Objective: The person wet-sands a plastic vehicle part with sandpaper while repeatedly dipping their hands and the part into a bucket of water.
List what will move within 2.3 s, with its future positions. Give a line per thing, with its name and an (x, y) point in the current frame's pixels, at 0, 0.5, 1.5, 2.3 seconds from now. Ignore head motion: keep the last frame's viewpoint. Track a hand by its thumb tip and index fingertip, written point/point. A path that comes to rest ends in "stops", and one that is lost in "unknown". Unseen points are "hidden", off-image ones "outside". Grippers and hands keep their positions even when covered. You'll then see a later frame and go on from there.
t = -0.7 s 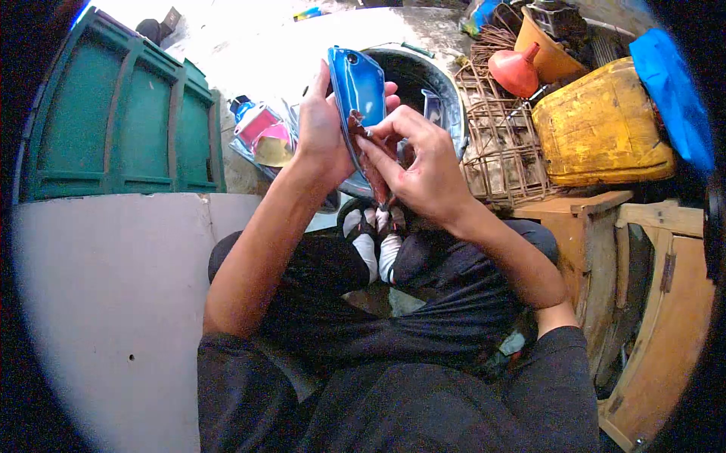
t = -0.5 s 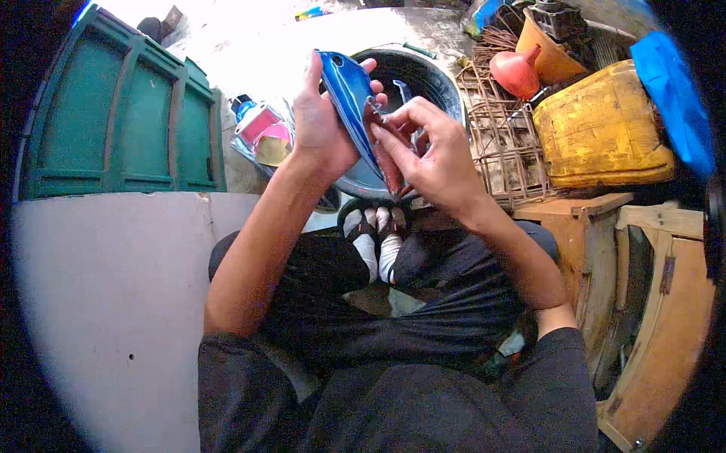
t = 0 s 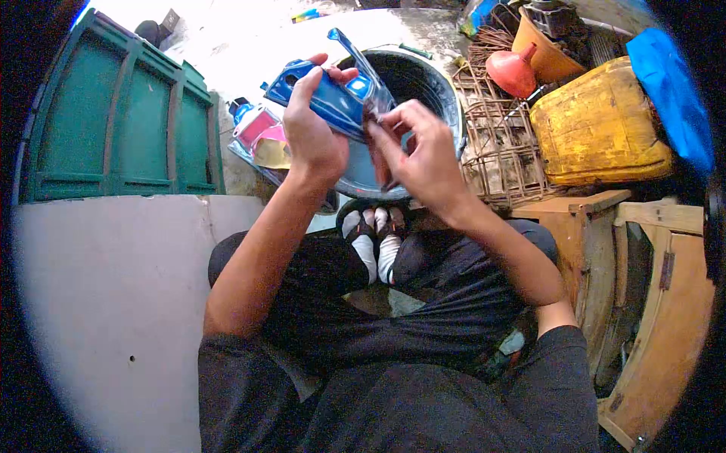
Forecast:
blue plastic vehicle part: (338, 100) (332, 101) (366, 100) (368, 97)
reddish-brown sandpaper piece: (378, 149) (386, 135) (376, 152) (381, 145)
left hand: (314, 70)/(324, 56) (303, 68)/(319, 47) (323, 66)/(396, 74) (336, 66)/(398, 77)
right hand: (372, 132)/(382, 128) (375, 122)/(383, 120) (377, 123)/(379, 112) (381, 113)/(383, 103)

